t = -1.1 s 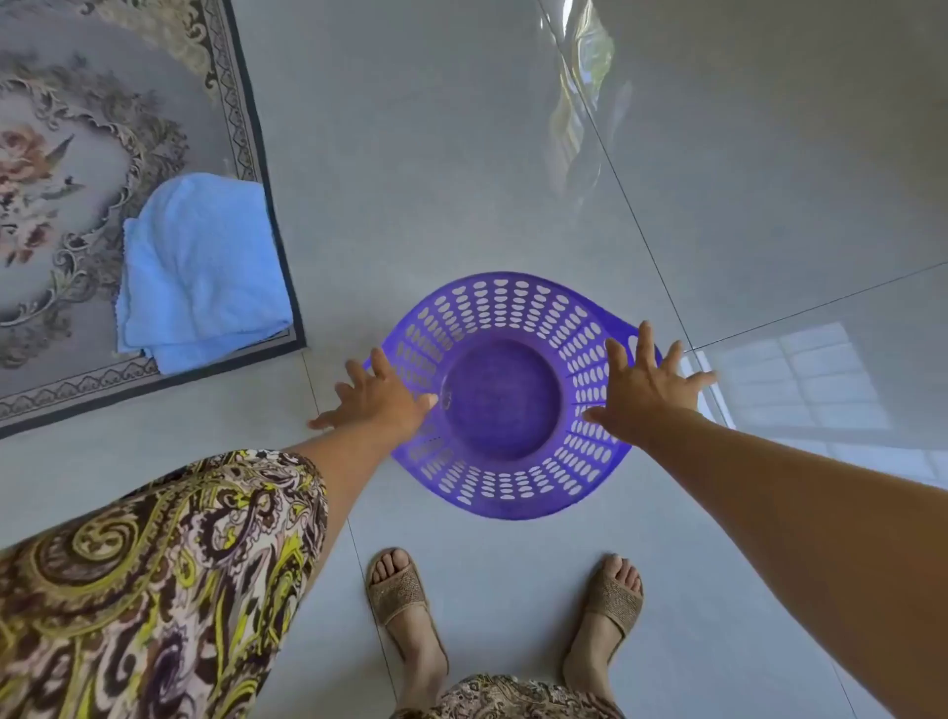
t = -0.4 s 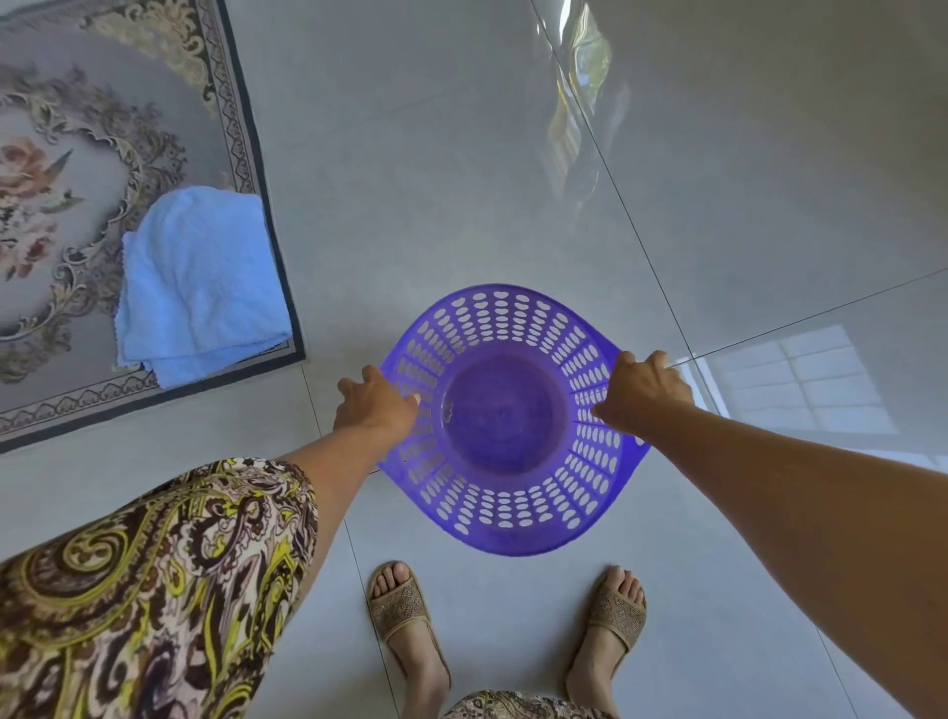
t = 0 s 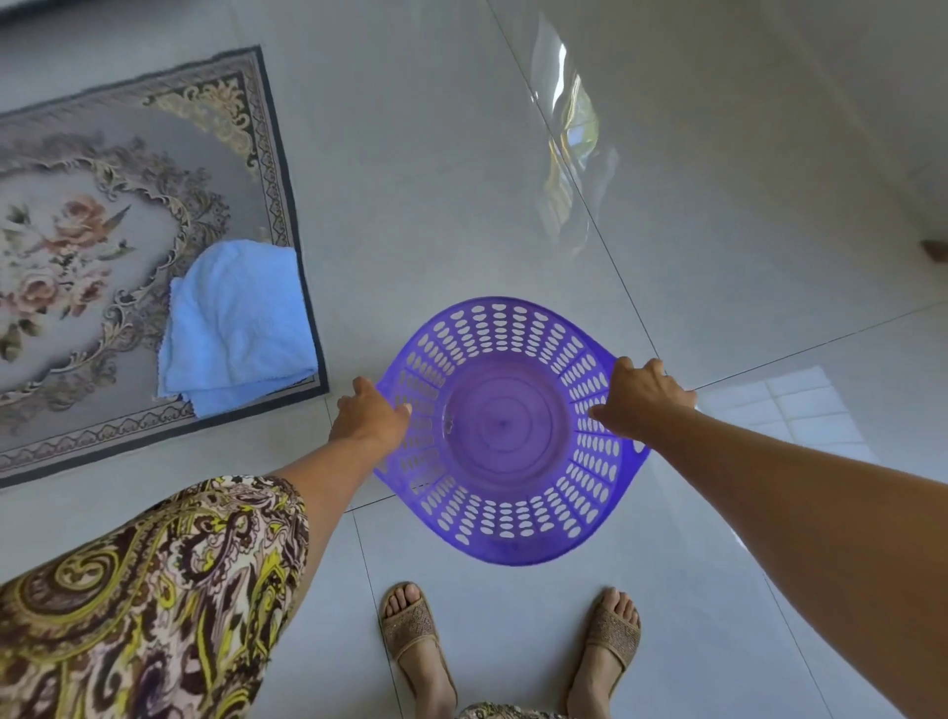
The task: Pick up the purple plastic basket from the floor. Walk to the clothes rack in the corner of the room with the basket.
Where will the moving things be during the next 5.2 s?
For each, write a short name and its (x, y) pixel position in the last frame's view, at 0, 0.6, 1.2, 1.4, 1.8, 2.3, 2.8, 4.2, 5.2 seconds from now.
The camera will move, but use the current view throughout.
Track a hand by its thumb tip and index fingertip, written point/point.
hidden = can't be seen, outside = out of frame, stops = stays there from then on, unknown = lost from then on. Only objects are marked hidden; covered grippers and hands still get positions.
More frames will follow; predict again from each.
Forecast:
purple plastic basket: (504, 427) (424, 417) hidden hidden hidden outside outside outside outside
left hand: (404, 401)/(366, 390) (209, 294)/(187, 309) unknown
right hand: (584, 412)/(623, 376) (571, 340)/(646, 300) unknown

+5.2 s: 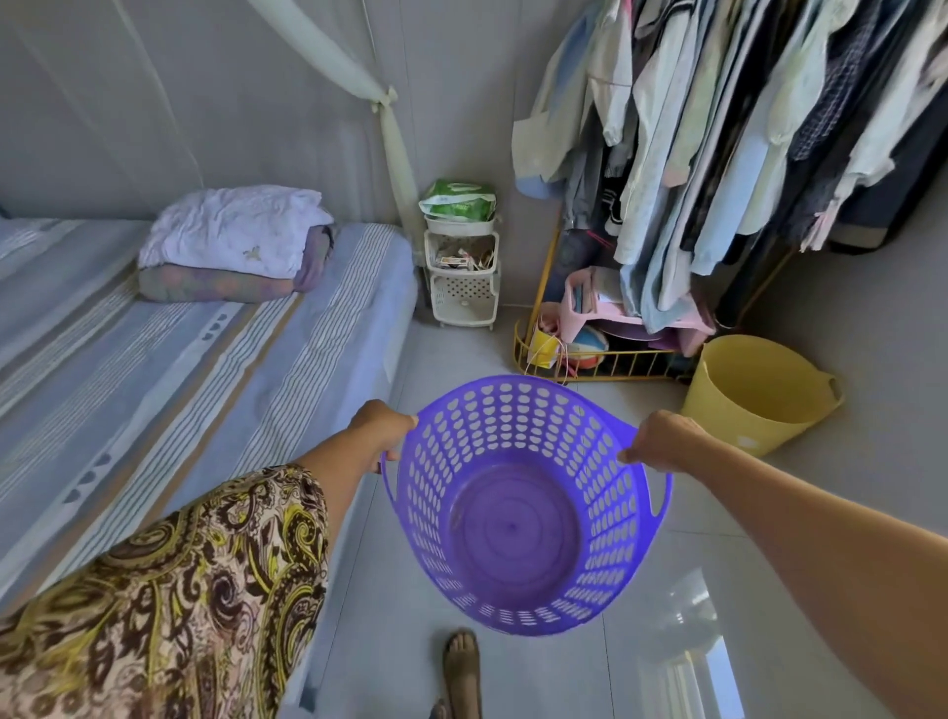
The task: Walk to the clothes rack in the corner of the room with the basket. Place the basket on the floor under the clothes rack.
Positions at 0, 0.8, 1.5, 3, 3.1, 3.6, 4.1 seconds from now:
purple plastic basket: (518, 507) (552, 347) (632, 322) (649, 362) stops
left hand: (419, 413)/(407, 430) (498, 282)/(490, 288) (588, 283)/(579, 288) (616, 353)/(613, 353) (618, 353)/(613, 356) (622, 344)/(607, 347) (622, 341)/(615, 345)
right hand: (610, 448)/(642, 448) (623, 333)/(647, 341) (683, 323)/(702, 327) (679, 361)/(687, 369) (679, 361)/(689, 370) (683, 356)/(695, 363) (683, 356)/(695, 362)

